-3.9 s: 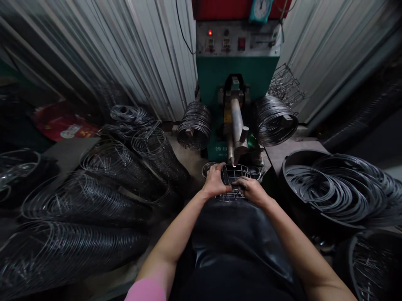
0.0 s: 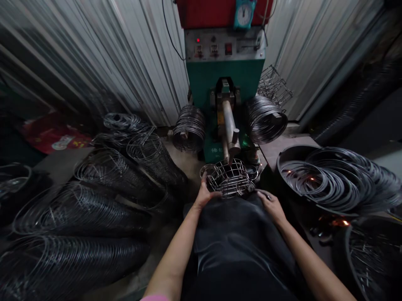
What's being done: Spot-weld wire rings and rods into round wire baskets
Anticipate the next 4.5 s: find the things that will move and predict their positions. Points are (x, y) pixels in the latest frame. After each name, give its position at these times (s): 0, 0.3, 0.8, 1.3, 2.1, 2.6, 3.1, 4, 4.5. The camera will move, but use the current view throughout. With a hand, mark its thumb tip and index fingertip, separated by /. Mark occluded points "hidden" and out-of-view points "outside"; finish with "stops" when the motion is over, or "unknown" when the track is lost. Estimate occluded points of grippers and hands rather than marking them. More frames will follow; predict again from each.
round wire basket: (227, 179) (230, 177) (232, 178) (216, 202) (149, 199) hidden hidden hidden hidden
wire grid basket frame: hidden hidden hidden hidden (221, 179) (210, 179) (218, 219) (239, 237) (234, 228)
left hand: (219, 189)/(207, 172) (216, 162)/(216, 164) (207, 165)/(209, 162) (198, 201)/(201, 198) (165, 190)/(163, 189) (167, 188)/(165, 186) (188, 206)/(195, 193) (231, 228)/(215, 209) (218, 217)/(212, 204)
right hand: (256, 192)/(254, 191) (237, 159)/(235, 161) (236, 154)/(237, 157) (237, 166)/(240, 167) (232, 177)/(233, 176) (221, 180)/(223, 179) (244, 212)/(241, 213) (315, 182)/(328, 175) (341, 180)/(342, 182)

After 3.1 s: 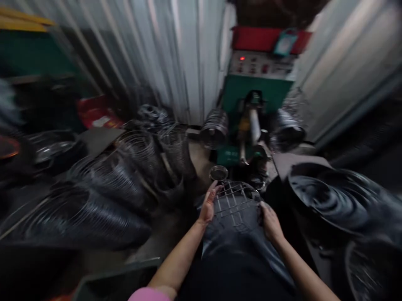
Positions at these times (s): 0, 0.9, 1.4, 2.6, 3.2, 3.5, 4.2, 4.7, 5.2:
wire grid basket frame: (234, 207) (251, 230) (246, 222) (239, 216) (239, 217) (238, 219) (239, 218) stops
large wire ring: hidden hidden (360, 203) (239, 215) stops
left hand: (211, 190)/(216, 182) (244, 219)/(230, 201) (232, 208)/(227, 197) (222, 206)/(221, 200) (220, 214)/(222, 203) (217, 218)/(220, 204) (229, 238)/(221, 202) (226, 237)/(223, 198) (226, 155)/(218, 144)
right hand: (260, 205)/(254, 209) (327, 199)/(341, 195) (354, 202)/(354, 204) (257, 215)/(255, 209) (257, 218)/(255, 210) (257, 221)/(255, 212) (255, 223)/(255, 212) (263, 201)/(260, 201) (261, 204)/(255, 204)

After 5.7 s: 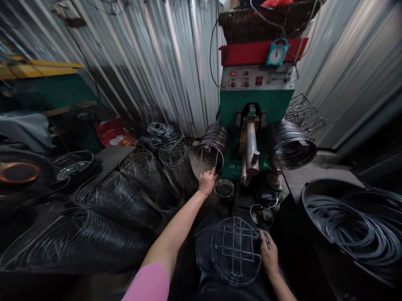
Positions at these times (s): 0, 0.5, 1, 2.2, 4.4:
thin shiny wire ring: (209, 161) (187, 163) (236, 215) (236, 246) (235, 246)
handful of short metal rods: (266, 239) (271, 235) (266, 231) (267, 255) hidden
left hand: (216, 176)/(214, 168) (175, 167)/(180, 164) (215, 219)/(220, 214) (222, 269)/(219, 225) (205, 233)/(212, 230)
right hand: (261, 233)/(256, 232) (262, 228)/(260, 225) (258, 228)/(257, 221) (257, 252)/(256, 239) unknown

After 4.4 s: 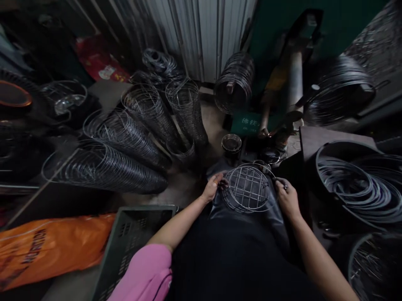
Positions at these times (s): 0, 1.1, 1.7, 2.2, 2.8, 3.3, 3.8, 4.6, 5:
wire grid basket frame: (247, 188) (247, 189) (246, 190) (246, 191) (248, 191) (237, 198) (233, 206) (270, 159) (266, 161)
thin shiny wire ring: (248, 186) (247, 187) (246, 188) (247, 190) (247, 189) (236, 196) (232, 203) hidden hidden
handful of short metal rods: hidden (271, 193) (272, 196) (279, 193) (281, 190) (267, 208) (296, 212) (281, 163) (271, 169)
left hand: (223, 174)/(227, 173) (230, 179)/(232, 172) (226, 203)/(230, 174) (229, 202)/(229, 173) (258, 172)/(252, 171) (240, 179)/(237, 176) (233, 184)/(231, 180) (259, 170)/(263, 150) (257, 170)/(260, 151)

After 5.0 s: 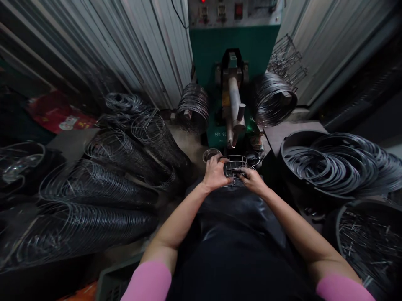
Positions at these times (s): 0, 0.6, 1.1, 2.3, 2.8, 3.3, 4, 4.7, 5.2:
wire grid basket frame: (234, 170) (232, 165) (234, 163) (231, 156) (229, 154) (229, 153) (232, 166) (234, 172) (233, 168)
handful of short metal rods: (242, 175) (241, 170) (240, 171) (243, 153) (245, 149) (260, 173) (267, 193) (247, 178) (243, 172)
left hand: (231, 179)/(228, 161) (230, 173)/(226, 156) (228, 172)/(226, 155) (230, 157)/(225, 144) (230, 150)/(224, 138) (222, 161)/(210, 144) (229, 176)/(218, 154) (234, 182)/(230, 162) (232, 176)/(227, 156)
right hand: (238, 175)/(232, 173) (236, 172)/(230, 170) (237, 172)/(229, 170) (239, 156)/(235, 150) (240, 146)/(238, 148) (257, 169)/(258, 168) (263, 192)/(262, 192) (242, 177)/(236, 176) (236, 173)/(232, 172)

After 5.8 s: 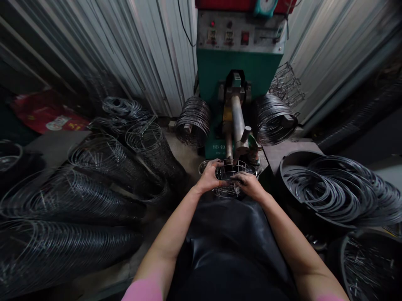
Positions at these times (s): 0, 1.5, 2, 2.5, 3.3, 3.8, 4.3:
wire grid basket frame: (230, 178) (231, 174) (232, 179) (226, 179) (234, 193) (234, 185) (231, 179)
handful of short metal rods: (239, 181) (258, 215) (264, 225) (261, 220) (240, 200) (239, 191) (238, 180)
left hand: (228, 184)/(224, 165) (230, 178)/(223, 161) (229, 184)/(222, 163) (219, 189)/(207, 170) (230, 202)/(228, 175) (229, 191)/(229, 168) (229, 182)/(228, 165)
right hand: (234, 181)/(229, 180) (257, 210)/(256, 207) (258, 223)/(257, 221) (254, 221)/(253, 216) (236, 203)/(229, 196) (238, 193)/(228, 190) (239, 183)/(229, 179)

